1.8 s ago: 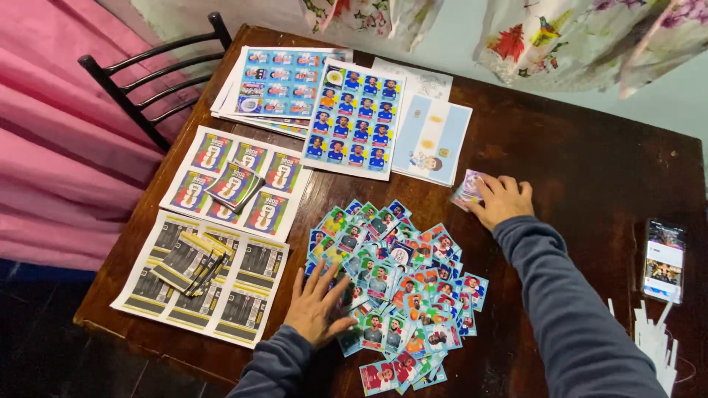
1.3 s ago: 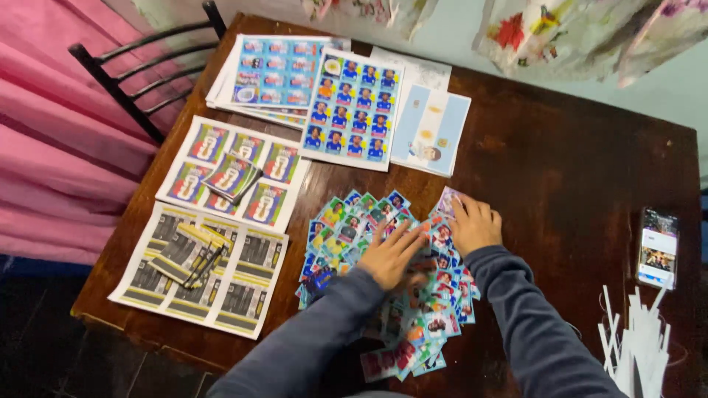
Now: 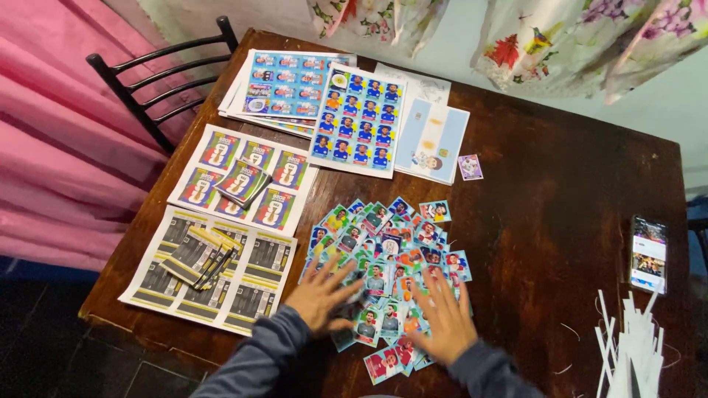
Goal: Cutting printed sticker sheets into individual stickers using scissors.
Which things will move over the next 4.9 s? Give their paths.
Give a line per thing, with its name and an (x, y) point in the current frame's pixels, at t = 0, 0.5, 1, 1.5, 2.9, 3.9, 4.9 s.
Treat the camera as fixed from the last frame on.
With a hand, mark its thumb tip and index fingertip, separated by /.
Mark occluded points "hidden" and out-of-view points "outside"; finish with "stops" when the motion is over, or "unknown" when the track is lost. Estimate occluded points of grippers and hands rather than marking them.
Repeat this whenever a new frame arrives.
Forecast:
pile of cut stickers: (387, 282) (383, 266) (382, 269) (377, 268) (366, 261) (358, 256) (359, 260)
left hand: (353, 328)/(361, 278) (349, 342)/(359, 301) (359, 339)/(365, 291) (368, 330)/(363, 280) (359, 331)/(364, 303) (358, 348)/(351, 304) (332, 332)/(331, 288)
right hand: (402, 333)/(411, 281) (411, 324)/(414, 267) (399, 316)/(404, 275) (447, 236)/(448, 212) (575, 345)/(590, 325) (479, 353)/(498, 305) (396, 357)/(395, 295)

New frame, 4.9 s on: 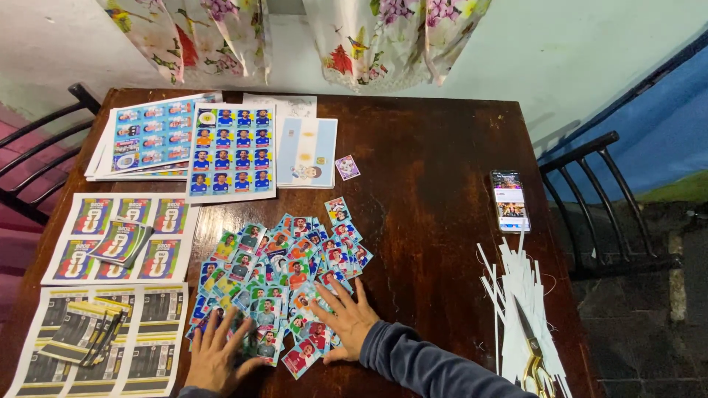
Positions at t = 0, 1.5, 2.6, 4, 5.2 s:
sticker sheet of blue-shirted players: (232, 151) (246, 152) (260, 271) (336, 353) (305, 286)
gold-handled scissors: (532, 348) (532, 348) (532, 348) (547, 368) hidden
pile of cut stickers: (282, 282) (267, 309) stops
left hand: (261, 362)/(248, 319) (224, 186)/(204, 184) (242, 300)/(237, 288) (300, 392)/(284, 345) (338, 361)/(325, 338)
right hand: (325, 365)/(311, 304) (393, 325)/(411, 293) (416, 324)/(423, 296) (528, 363)/(522, 350) unknown

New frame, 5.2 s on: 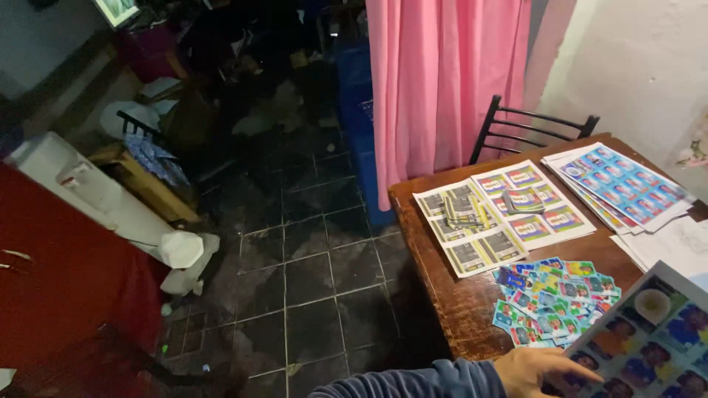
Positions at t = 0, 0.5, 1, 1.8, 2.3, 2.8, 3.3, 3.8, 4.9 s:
sticker sheet of blue-shirted players: (647, 343) outside outside outside outside outside outside outside outside
left hand: outside/(582, 384) outside outside/(707, 396) outside outside outside outside outside outside

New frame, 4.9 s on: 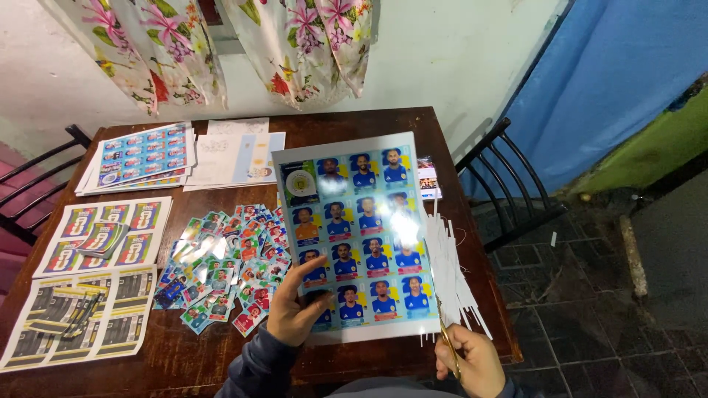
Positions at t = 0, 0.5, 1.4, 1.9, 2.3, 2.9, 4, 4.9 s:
sticker sheet of blue-shirted players: (358, 238) (370, 250) (382, 264) (385, 261) (391, 271) (391, 275) (356, 287) (341, 219)
gold-handled scissors: (445, 329) (446, 317) (453, 294) (454, 298) (460, 283) (458, 278) (438, 235) (453, 303)
left hand: (330, 298)/(324, 260) (336, 305)/(335, 267) (345, 310)/(346, 272) (348, 310)/(347, 272) (351, 315)/(353, 278) (351, 316)/(353, 279) (291, 327)/(297, 310) (293, 269)/(291, 245)
right hand: (438, 343)/(443, 353) (436, 324)/(437, 327) (442, 299)/(436, 299) (439, 301)/(441, 310) (450, 283)/(440, 280) (446, 280)/(444, 288) (426, 268)/(426, 258) (457, 340)/(451, 343)

